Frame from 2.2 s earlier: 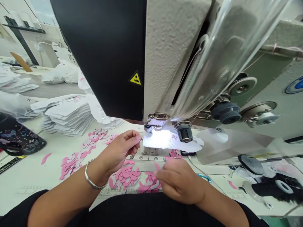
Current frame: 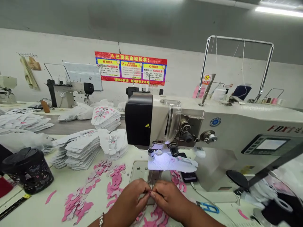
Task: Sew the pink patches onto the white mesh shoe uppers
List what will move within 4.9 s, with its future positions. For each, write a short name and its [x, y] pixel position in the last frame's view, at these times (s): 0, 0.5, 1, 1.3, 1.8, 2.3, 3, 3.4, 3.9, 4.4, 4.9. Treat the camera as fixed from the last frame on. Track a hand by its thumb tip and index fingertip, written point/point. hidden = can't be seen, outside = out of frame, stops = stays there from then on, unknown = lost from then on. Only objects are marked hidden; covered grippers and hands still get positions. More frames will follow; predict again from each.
white mesh shoe upper: [170, 163] [167, 163] [164, 167] [164, 167] [163, 167] [163, 167] [161, 166] [161, 165] stops
curved pink patch: hidden [151, 164] [155, 166] [155, 166] [154, 165] [154, 165] [155, 163] [156, 162] stops
left hand: [148, 195]/[150, 196] [151, 158]/[149, 162] [154, 159]/[150, 164] [154, 160]/[150, 163] [154, 160]/[150, 164] [154, 161]/[150, 164] [156, 161]/[155, 157] [156, 160]/[153, 156] stops
right hand: [151, 193]/[155, 201] [163, 170]/[161, 164] [160, 173]/[159, 165] [160, 174]/[160, 167] [165, 171]/[157, 165] [166, 171]/[157, 165] [168, 170]/[158, 167] [168, 166]/[159, 166] [167, 164]/[160, 165] [167, 171]/[160, 165] [162, 165]/[160, 163]

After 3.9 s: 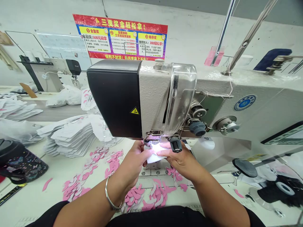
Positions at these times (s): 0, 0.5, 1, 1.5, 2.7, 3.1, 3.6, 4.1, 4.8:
left hand: [153, 149]/[150, 145] [153, 148]/[149, 143] [154, 148]/[149, 145] [153, 150]/[151, 145] [151, 150]/[149, 144] [150, 149]/[149, 146] [153, 149]/[151, 147] [153, 149]/[148, 148] [151, 142]/[147, 148]
right hand: [165, 154]/[157, 155] [165, 161]/[157, 155] [159, 155]/[158, 152] [163, 160]/[157, 153] [166, 157]/[156, 153] [163, 157]/[155, 151] [161, 166]/[154, 153] [159, 168]/[153, 152] [157, 156]/[154, 147]

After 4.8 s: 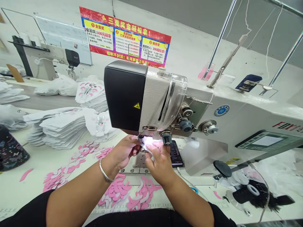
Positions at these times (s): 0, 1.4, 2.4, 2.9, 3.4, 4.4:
white mesh shoe upper: [151, 145] [149, 163] [144, 158] [146, 159] [145, 157] [153, 159]
curved pink patch: hidden [141, 168] [137, 179] [136, 180] [135, 178] [139, 179]
left hand: [144, 139]/[140, 144] [127, 144]/[133, 149] [109, 154]/[107, 160] [76, 149]/[75, 149] unknown
right hand: [148, 153]/[146, 145] [157, 169]/[150, 173] [154, 157]/[148, 150] [154, 157]/[149, 151] [154, 157]/[148, 150] [153, 158]/[149, 156]

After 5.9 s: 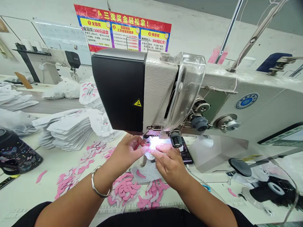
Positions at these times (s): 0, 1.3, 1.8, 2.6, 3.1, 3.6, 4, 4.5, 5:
white mesh shoe upper: [154, 156] [155, 158] [156, 160] [158, 161] [158, 160] [152, 157] [151, 159] [152, 164] [151, 164]
curved pink patch: [141, 175] [147, 178] [151, 180] [158, 178] [156, 177] [142, 170] [138, 168] [135, 169] [133, 171]
curved pink patch: [147, 149] [149, 151] [150, 147] [152, 145] [152, 143] hidden hidden hidden hidden
left hand: [148, 146]/[145, 146] [149, 148]/[144, 148] [152, 145]/[147, 141] [153, 144]/[149, 141] [152, 144]/[147, 142] [150, 140]/[151, 141] [150, 149]/[144, 155] [152, 145]/[152, 148] [152, 145]/[155, 145]
right hand: [159, 157]/[151, 151] [162, 157]/[152, 154] [164, 152]/[153, 151] [165, 148]/[156, 148] [165, 149]/[156, 148] [162, 154]/[153, 146] [158, 157]/[152, 146] stops

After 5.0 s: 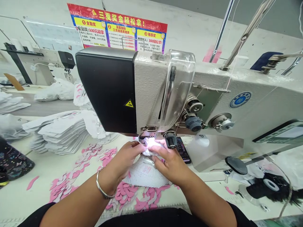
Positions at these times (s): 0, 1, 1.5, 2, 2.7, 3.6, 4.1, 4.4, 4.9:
white mesh shoe upper: [148, 165] [146, 163] [143, 164] [147, 151] [149, 151] [146, 152] [147, 153] stops
curved pink patch: [129, 173] hidden hidden [134, 156] [135, 156] [134, 160] [134, 163] stops
curved pink patch: hidden hidden hidden hidden hidden [139, 155] [143, 153] [145, 152] [146, 152]
right hand: [154, 157]/[148, 148] [152, 155]/[150, 146] [153, 153]/[150, 144] [156, 157]/[149, 148] [160, 173]/[150, 173] [158, 156]/[151, 148] [156, 158]/[149, 151] [157, 159]/[149, 152] [157, 160]/[148, 154]

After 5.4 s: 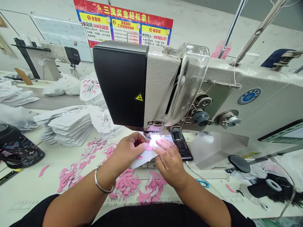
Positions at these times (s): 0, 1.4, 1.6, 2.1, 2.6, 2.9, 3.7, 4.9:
white mesh shoe upper: [149, 150] [150, 151] [150, 152] [151, 153] [150, 152] [150, 151] [152, 142] [152, 142]
curved pink patch: [139, 158] [143, 156] [143, 156] [145, 157] [145, 155] [146, 154] [140, 140] hidden
curved pink patch: [149, 148] [152, 144] [152, 144] [153, 144] [152, 143] [152, 141] hidden hidden
left hand: [148, 144]/[146, 144] [154, 140]/[150, 139] [153, 142]/[150, 140] [155, 143]/[149, 143] [153, 142]/[149, 146] [153, 144]/[146, 148] [147, 133]/[145, 135] [143, 134]/[138, 138]
right hand: [160, 155]/[153, 147] [160, 150]/[153, 145] [160, 150]/[153, 146] [161, 147]/[156, 148] [161, 147]/[160, 153] [162, 147]/[156, 147] [155, 155]/[152, 143] [158, 155]/[151, 142]

